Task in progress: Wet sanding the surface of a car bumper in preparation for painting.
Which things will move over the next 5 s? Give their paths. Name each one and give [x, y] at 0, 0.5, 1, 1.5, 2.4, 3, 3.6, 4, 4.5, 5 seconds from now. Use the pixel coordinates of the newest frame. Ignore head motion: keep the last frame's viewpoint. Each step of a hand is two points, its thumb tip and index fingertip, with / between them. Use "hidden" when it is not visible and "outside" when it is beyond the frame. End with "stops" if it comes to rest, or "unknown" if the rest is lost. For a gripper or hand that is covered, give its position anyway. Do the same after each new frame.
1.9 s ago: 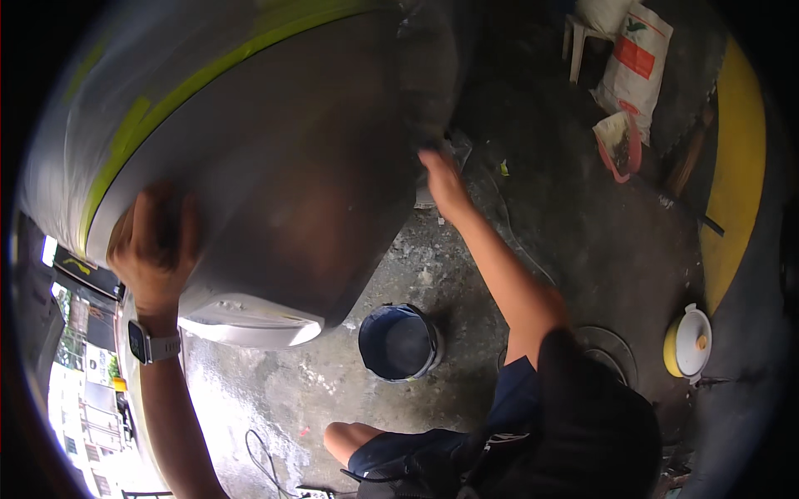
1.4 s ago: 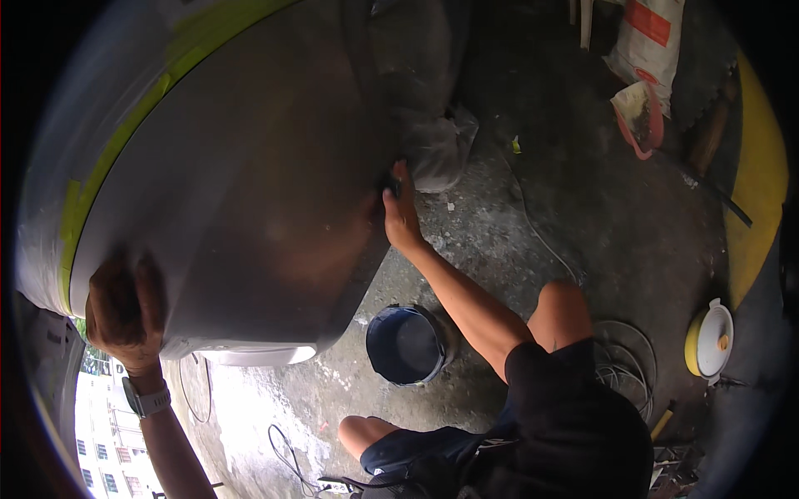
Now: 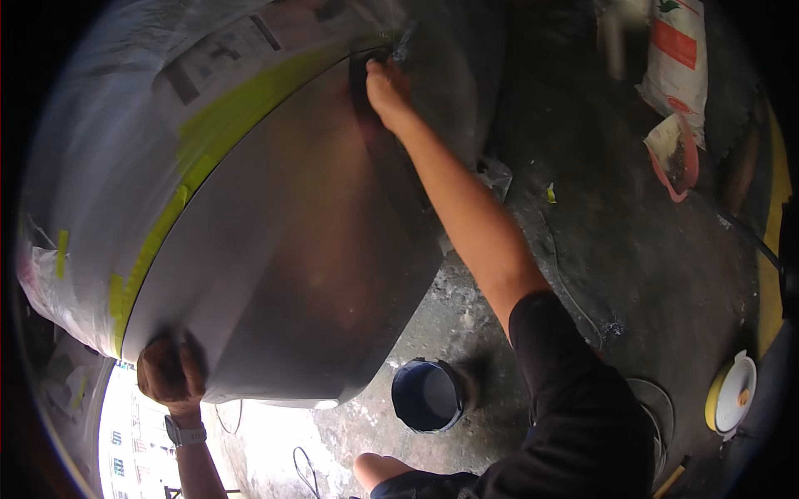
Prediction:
black sanding block: [373, 60] [361, 68] [377, 149] [370, 64] [375, 130] [366, 84] [425, 231] [411, 317] [461, 380] [451, 371]
left hand: [177, 339]/[163, 335] [177, 335]/[165, 334] [179, 333]/[165, 330] [180, 338]/[163, 328] [183, 334]/[169, 337] [183, 338]/[167, 333] [186, 340]/[167, 329] [194, 338]/[172, 333] [199, 336]/[170, 326] [199, 341]/[180, 337]
right hand: [368, 58]/[379, 53] [357, 86]/[359, 61] [373, 154]/[373, 118] [366, 69]/[377, 48] [365, 128]/[369, 91] [360, 110]/[370, 77] [417, 239]/[422, 207] [404, 328]/[404, 294] [460, 390]/[464, 374] [437, 362]/[435, 362]

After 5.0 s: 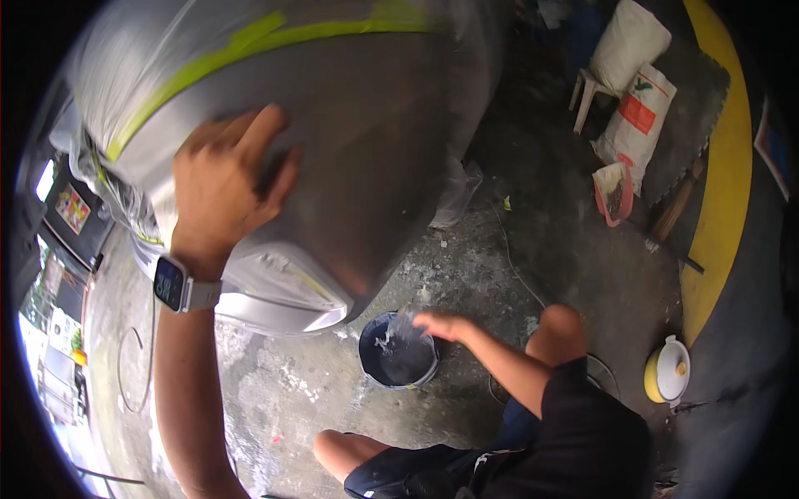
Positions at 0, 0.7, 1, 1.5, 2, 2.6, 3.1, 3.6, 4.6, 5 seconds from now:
black sanding block: [421, 328] [440, 60] [433, 88] [437, 64] [435, 55] [427, 116] [430, 194] [435, 71] [375, 74] [347, 122]
left hand: [291, 142]/[276, 124] [253, 160]/[243, 134] [252, 162]/[239, 142] [251, 163]/[234, 144] [265, 153]/[246, 143] [271, 154]/[246, 136] [264, 160]/[239, 136] [288, 151]/[255, 132] [291, 152]/[261, 132] [295, 153]/[261, 133]
right hand: [411, 316]/[403, 320] [433, 62]/[440, 48] [430, 81]/[433, 62] [428, 72]/[435, 54] [428, 65]/[437, 44] [424, 120]/[430, 94] [422, 194]/[429, 169] [427, 73]/[436, 56] [382, 93]/[391, 57] [358, 143]/[358, 99]

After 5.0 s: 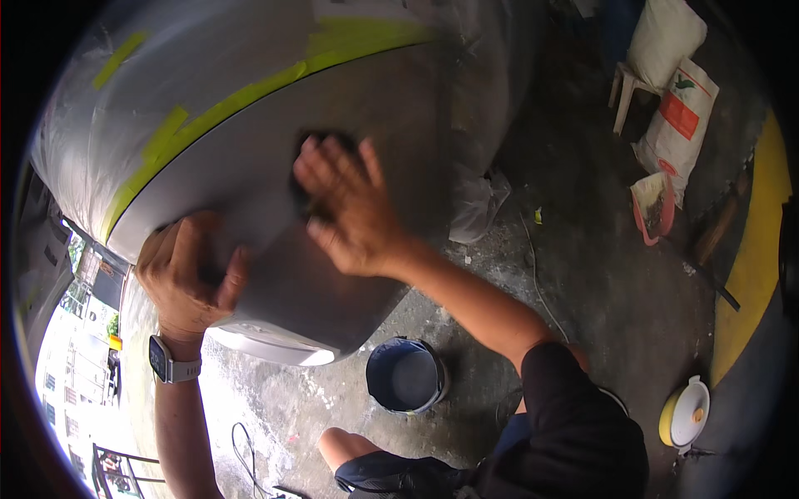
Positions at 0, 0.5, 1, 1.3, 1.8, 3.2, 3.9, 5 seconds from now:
black sanding block: [318, 171] [351, 276] [342, 284] [324, 236] [359, 292] [372, 374] hidden [238, 180]
left hand: [242, 240]/[210, 220] [239, 234]/[211, 216] [243, 236]/[220, 208] [237, 234]/[220, 207] [229, 231]/[216, 203] [230, 250]/[206, 228] [196, 241]/[182, 254] [166, 242]/[168, 248]
right hand: [332, 193]/[329, 141] [347, 292]/[344, 245] [334, 307]/[337, 257] [319, 284]/[328, 231] [348, 317]/[365, 273] [366, 385]/[362, 373] [410, 388]/[414, 386] [250, 227]/[219, 181]

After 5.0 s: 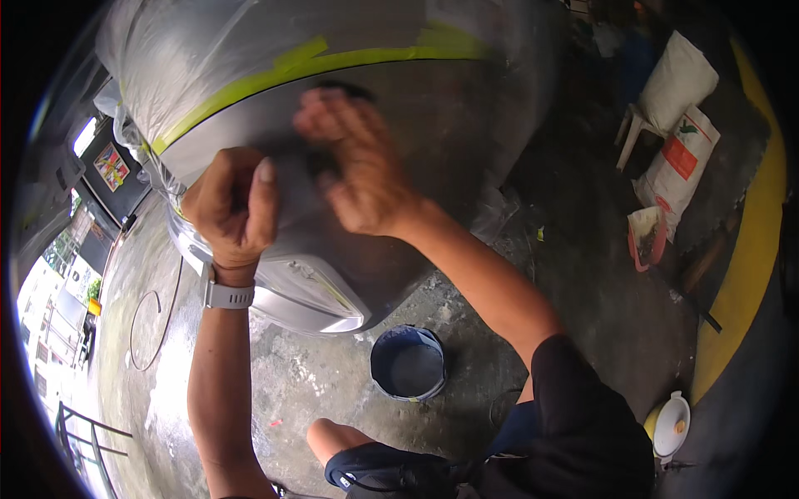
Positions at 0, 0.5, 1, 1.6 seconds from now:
black sanding block: [333, 125] [452, 86] [357, 177] [384, 162]
left hand: [262, 151]/[259, 159] [251, 158]/[254, 156] [231, 322]/[239, 317] [303, 378]/[305, 381]
right hand: [331, 170]/[313, 121] [432, 100]/[442, 61] [359, 215]/[322, 159] [372, 193]/[343, 141]

